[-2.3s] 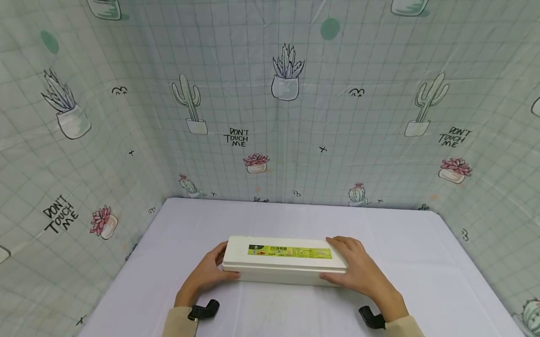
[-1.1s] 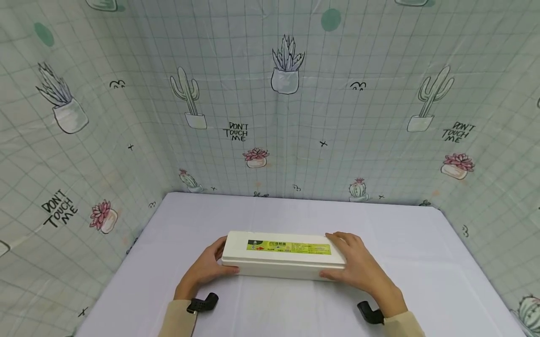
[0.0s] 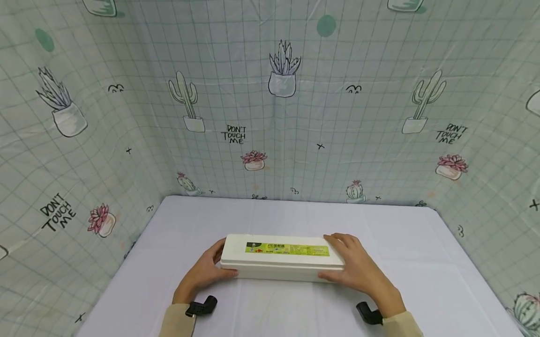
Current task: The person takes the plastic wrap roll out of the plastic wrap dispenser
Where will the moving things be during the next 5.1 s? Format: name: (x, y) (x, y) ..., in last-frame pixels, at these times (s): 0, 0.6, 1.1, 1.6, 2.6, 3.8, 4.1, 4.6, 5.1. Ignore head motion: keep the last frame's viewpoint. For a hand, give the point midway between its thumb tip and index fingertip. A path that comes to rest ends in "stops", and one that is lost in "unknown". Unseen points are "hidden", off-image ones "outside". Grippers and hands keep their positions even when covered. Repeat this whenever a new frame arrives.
white dispenser lid with yellow-green label: (288, 251) (287, 250) (288, 250) (289, 251) (288, 247) (296, 238) (298, 236) (302, 234) (308, 231)
right hand: (321, 252) (321, 253) (322, 252) (322, 252) (320, 248) (330, 242) (332, 239) (336, 239) (342, 238)

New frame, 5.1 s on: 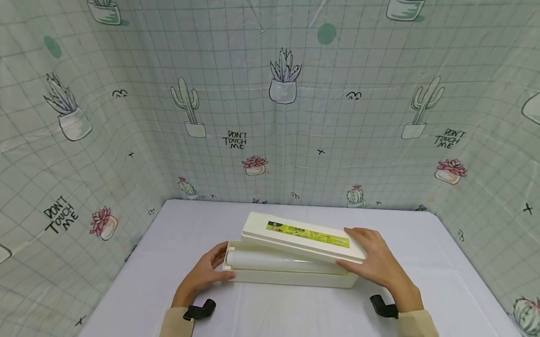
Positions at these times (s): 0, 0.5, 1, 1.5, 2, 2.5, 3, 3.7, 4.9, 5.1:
white dispenser lid with yellow-green label: (308, 236) (319, 233) (328, 229) (339, 225) (348, 226) (357, 223) (370, 223) (382, 227) (401, 234) (407, 234)
right hand: (342, 243) (352, 241) (361, 239) (372, 237) (380, 238) (390, 237) (401, 240) (413, 245) (433, 252) (439, 254)

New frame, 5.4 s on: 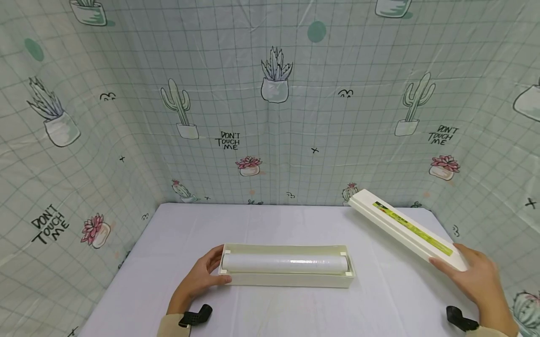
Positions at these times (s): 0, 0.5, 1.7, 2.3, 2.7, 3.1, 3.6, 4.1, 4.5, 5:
white dispenser lid with yellow-green label: (410, 230) (415, 234) (419, 243) (421, 247) stops
right hand: (443, 248) (448, 253) (450, 262) (446, 263) (446, 253) (434, 239) (405, 233) (385, 233) (370, 232) (345, 238)

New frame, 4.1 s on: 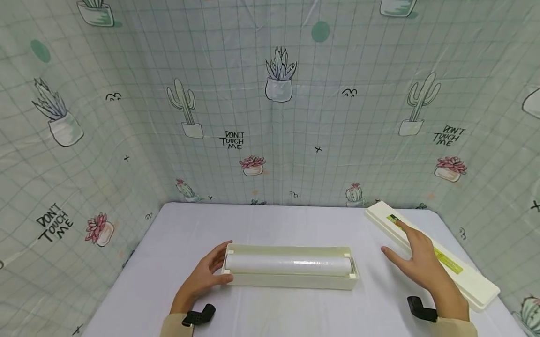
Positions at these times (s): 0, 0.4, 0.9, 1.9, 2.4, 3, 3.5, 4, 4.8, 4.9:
right hand: (389, 233) (375, 233) (350, 238) (326, 259) (324, 260) (323, 262) (322, 263) (323, 261) (319, 266) (319, 267)

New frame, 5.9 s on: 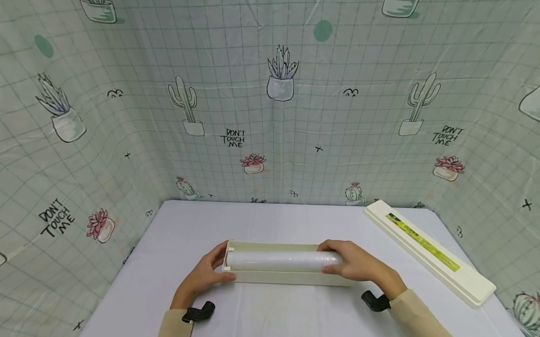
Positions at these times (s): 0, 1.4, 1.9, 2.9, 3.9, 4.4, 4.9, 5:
plastic wrap roll: (288, 260) (292, 251) (297, 245) (314, 242) (327, 238) stops
right hand: (321, 259) (327, 254) (332, 250) (346, 250) (357, 249) stops

